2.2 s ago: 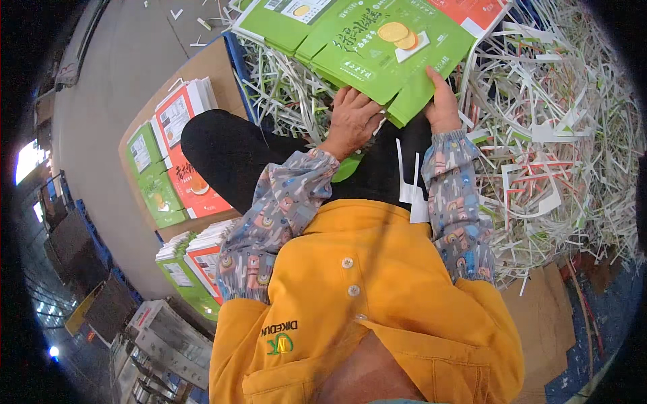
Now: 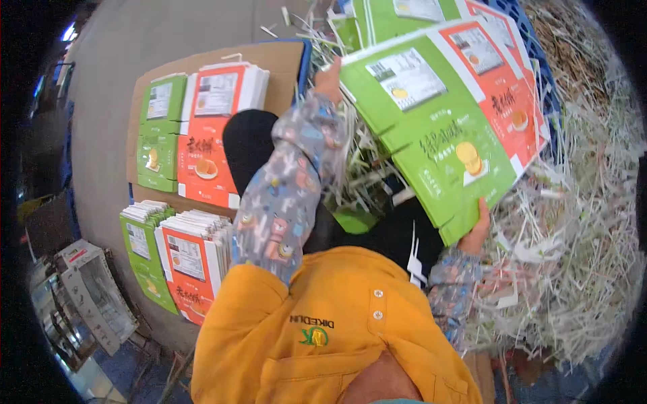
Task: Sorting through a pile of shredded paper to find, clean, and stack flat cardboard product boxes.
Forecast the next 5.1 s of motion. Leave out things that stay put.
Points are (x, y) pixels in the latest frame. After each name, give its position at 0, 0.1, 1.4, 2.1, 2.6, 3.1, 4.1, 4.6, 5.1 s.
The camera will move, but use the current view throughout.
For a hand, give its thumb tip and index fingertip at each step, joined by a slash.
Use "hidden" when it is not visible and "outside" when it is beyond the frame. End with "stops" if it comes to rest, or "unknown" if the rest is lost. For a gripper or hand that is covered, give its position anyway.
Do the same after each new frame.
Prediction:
stack of green flat cardboard boxes: (427, 129) (438, 135) (405, 130) (404, 121) (398, 111) (413, 114) (390, 123) (392, 122) (271, 124)
stack of orange flat cardboard boxes: (495, 86) (509, 97) (493, 112) (490, 104) (493, 118) (498, 106) (486, 121) (496, 123) (496, 123)
left hand: (342, 68)/(336, 67) (369, 70)/(367, 76) (372, 166)/(376, 162) (375, 165)/(375, 159) (361, 154)/(363, 142) (381, 169)/(379, 160) (351, 171)/(352, 158) (345, 164)/(345, 155) (176, 160)/(182, 136)
right hand: (484, 202)/(475, 193) (492, 214)/(484, 205) (425, 201)/(412, 197) (511, 163)/(509, 160) (507, 186)/(503, 179) (499, 171)/(503, 172) (509, 184)/(521, 186) (442, 98)/(448, 83) unknown

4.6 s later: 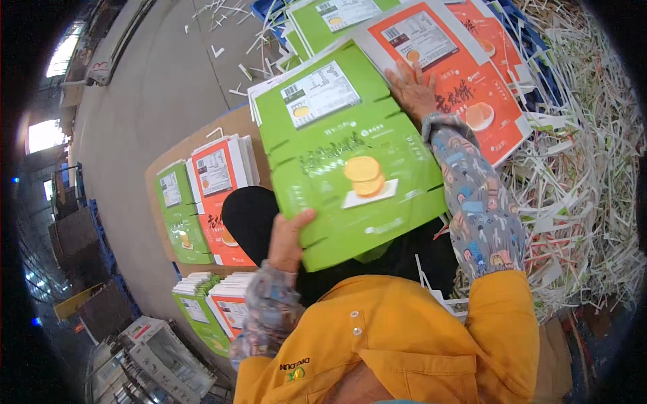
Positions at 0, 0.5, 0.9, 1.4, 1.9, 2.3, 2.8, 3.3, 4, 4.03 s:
stack of green flat cardboard boxes: (342, 149) (234, 208) (188, 243) (335, 120) (378, 143) (375, 142) (372, 151) (350, 171) (322, 162) (317, 169)
left hand: (312, 213)/(313, 201) (174, 272)/(172, 250) (159, 301)/(154, 280) (276, 184)/(280, 172) (331, 188)/(337, 181) (325, 186)/(333, 180) (329, 196)/(332, 183) (291, 225)/(289, 192) (241, 259)/(239, 224) (239, 264)/(236, 230)

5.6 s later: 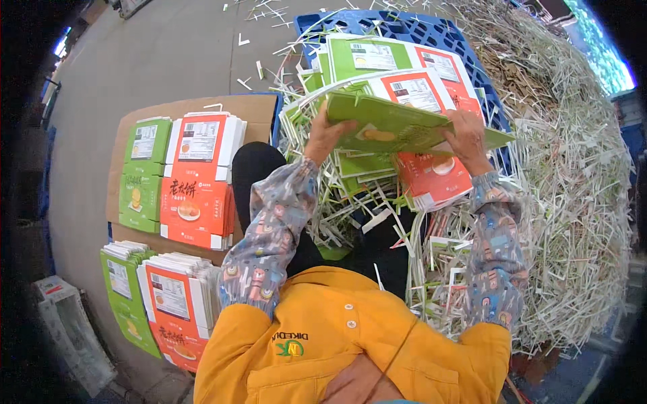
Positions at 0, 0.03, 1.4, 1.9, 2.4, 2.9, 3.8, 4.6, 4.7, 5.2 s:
stack of green flat cardboard boxes: (399, 123) (399, 122) (84, 154) (140, 180) (140, 174) (144, 169) stops
stack of orange flat cardboard boxes: (428, 139) (428, 139) (428, 139) (428, 139) (428, 139) (428, 139) (420, 129) (408, 149) (407, 147) (398, 148)
bundle of white and orange paper trim strips: hidden hidden hidden hidden hidden hidden (398, 217) (378, 254) (379, 255) (376, 251)
left hand: (354, 123)/(347, 102) (353, 121)/(347, 101) (106, 206)/(102, 205) (152, 217)/(151, 217) (154, 217)/(154, 220) (153, 210)/(142, 214) (365, 150)/(363, 148) (362, 182)/(363, 180) (361, 185)/(360, 184) (366, 184)/(365, 188)

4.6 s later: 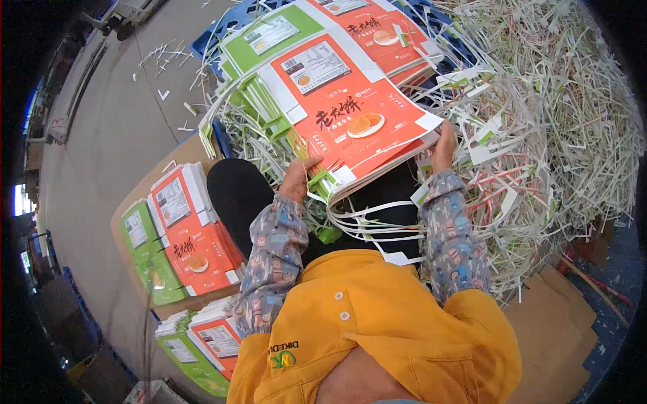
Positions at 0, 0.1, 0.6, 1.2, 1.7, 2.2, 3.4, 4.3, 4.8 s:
stack of orange flat cardboard boxes: (342, 104) (340, 103) (335, 107) (331, 103) (320, 91) (311, 89) (325, 91) (333, 104) (325, 103)
bundle of white and orange paper trim strips: (369, 220) (371, 220) (371, 214) (370, 218) (357, 225) (359, 203) (455, 69) (452, 79) (452, 79)
left hand: (319, 159)/(320, 156) (320, 162)/(319, 161) (326, 158)/(329, 161) (327, 151)/(330, 148) (311, 144)/(317, 140) (299, 139)/(307, 131) (279, 145)/(289, 135) (333, 171)/(326, 159) (332, 177)/(335, 176)
right hand: (449, 125)/(438, 122) (451, 126)/(440, 122) (428, 137)/(428, 135) (428, 134)/(424, 130) (387, 145)/(375, 155) (398, 141)/(383, 150) (467, 97)/(474, 91) (388, 139)/(390, 131) (395, 126)/(397, 117)

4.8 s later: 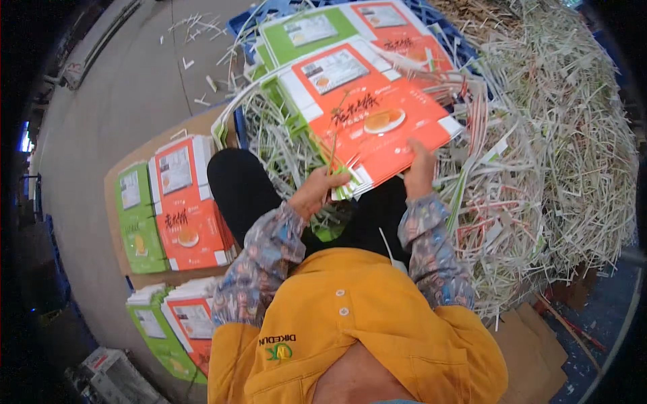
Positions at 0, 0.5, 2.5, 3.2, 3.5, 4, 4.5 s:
stack of orange flat cardboard boxes: (360, 104) (439, 112) (435, 173) (365, 143) (355, 142) (331, 145) (289, 118)
bundle of white and orange paper trim strips: (467, 106) (467, 106) (467, 106) (467, 106) (467, 106) (453, 103) (421, 128)
left hand: (348, 175)/(350, 175) (244, 157)/(242, 156) (275, 24)/outside (337, 178)/(340, 171) (323, 178)/(326, 165) (286, 168)/(289, 149) (221, 128)/(231, 112)
right hand: (415, 141)/(417, 133) (503, 143)/(497, 136) (540, 210)/(529, 184) (415, 206)/(403, 204) (427, 127)/(432, 114) (392, 115)/(381, 116) (406, 145)/(405, 144)

